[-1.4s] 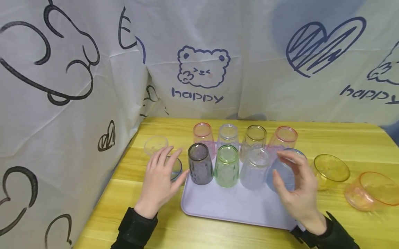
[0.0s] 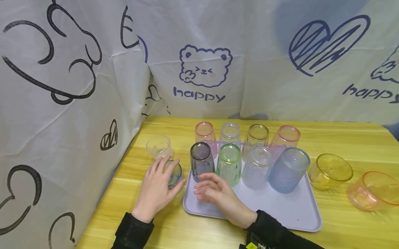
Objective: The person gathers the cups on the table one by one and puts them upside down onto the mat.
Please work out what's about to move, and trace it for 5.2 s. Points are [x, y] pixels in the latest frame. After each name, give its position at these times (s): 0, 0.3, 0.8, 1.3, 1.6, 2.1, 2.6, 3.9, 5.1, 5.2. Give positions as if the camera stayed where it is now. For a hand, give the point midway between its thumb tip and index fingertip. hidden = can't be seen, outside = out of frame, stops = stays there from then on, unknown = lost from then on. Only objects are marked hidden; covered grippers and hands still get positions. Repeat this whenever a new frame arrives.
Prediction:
small translucent blue glass: [173, 174] [173, 174] [174, 175] [174, 178] [183, 185] [203, 186] [214, 171] [226, 170] [201, 194] [200, 195]
left hand: [183, 168] [184, 166] [182, 166] [182, 169] [187, 171] [195, 166] [199, 151] [200, 149] [186, 165] [187, 166]
right hand: [199, 181] [197, 182] [198, 182] [200, 183] [203, 181] [222, 168] [232, 160] [226, 163] [193, 187] [192, 188]

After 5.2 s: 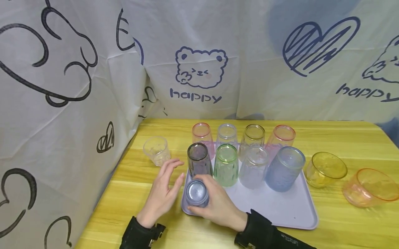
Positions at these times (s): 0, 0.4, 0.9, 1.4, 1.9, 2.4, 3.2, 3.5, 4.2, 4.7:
left hand: [184, 167] [188, 171] [193, 177] [194, 179] [194, 178] [194, 179] [187, 173] [179, 164] [162, 141] [161, 139]
right hand: [190, 189] [191, 189] [198, 192] [202, 192] [203, 192] [203, 192] [205, 186] [208, 174] [206, 153] [200, 152]

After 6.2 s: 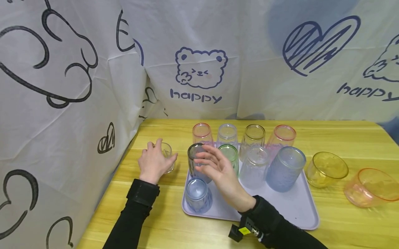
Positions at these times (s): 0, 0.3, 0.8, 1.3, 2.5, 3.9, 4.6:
clear faceted glass: [164, 158] [164, 158] [163, 152] [170, 136] [226, 142] [233, 155] [229, 184]
left hand: [170, 146] [169, 147] [167, 141] [170, 126] [213, 131] [209, 146] [198, 175]
right hand: [200, 155] [201, 155] [202, 154] [213, 147] [232, 136] [233, 148] [220, 179]

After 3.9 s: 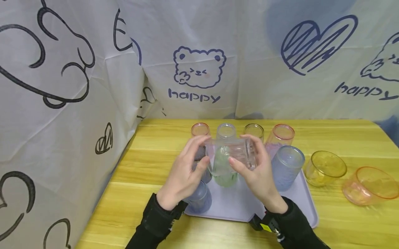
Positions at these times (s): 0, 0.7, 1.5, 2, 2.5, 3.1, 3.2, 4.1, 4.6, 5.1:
clear faceted glass: [232, 155] [229, 184] [224, 195] [226, 196] [226, 197] [228, 197] [228, 198] [228, 197] [228, 197] [229, 200]
left hand: [208, 146] [197, 175] [201, 185] [196, 187] [197, 192] [199, 192] [199, 192] [199, 192] [198, 191] [195, 174]
right hand: [232, 148] [220, 179] [215, 191] [222, 192] [225, 193] [226, 193] [226, 193] [226, 193] [226, 192] [239, 187]

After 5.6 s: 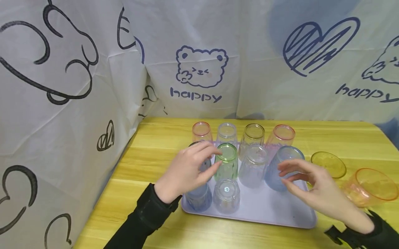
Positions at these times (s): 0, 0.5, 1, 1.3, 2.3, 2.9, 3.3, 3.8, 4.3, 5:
translucent yellow glass: [327, 167] [327, 167] [327, 167] [327, 167] [320, 168] [318, 168] [321, 160] [328, 132] [312, 135] [286, 149]
left hand: [219, 158] [258, 153] [285, 157] [294, 160] [297, 164] [295, 165] [294, 154] [278, 133] [273, 130] [274, 147]
right hand: [275, 173] [307, 148] [313, 151] [309, 156] [306, 162] [305, 164] [312, 155] [324, 132] [307, 133] [285, 143]

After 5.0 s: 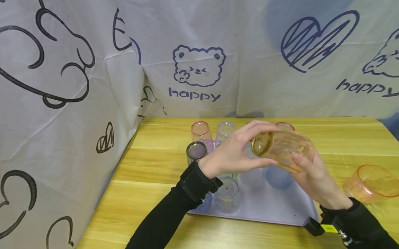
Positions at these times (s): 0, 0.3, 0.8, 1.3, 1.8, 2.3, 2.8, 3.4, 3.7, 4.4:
translucent yellow glass: [282, 149] [281, 151] [277, 166] [273, 179] [266, 193] [262, 198] [259, 198] stops
left hand: [272, 146] [270, 149] [268, 151] [255, 155] [230, 181] [221, 187] [221, 187] [203, 184] [199, 185] [199, 186]
right hand: [284, 142] [280, 145] [269, 161] [263, 173] [256, 188] [253, 192] [250, 195] [252, 194] [255, 195] [256, 195]

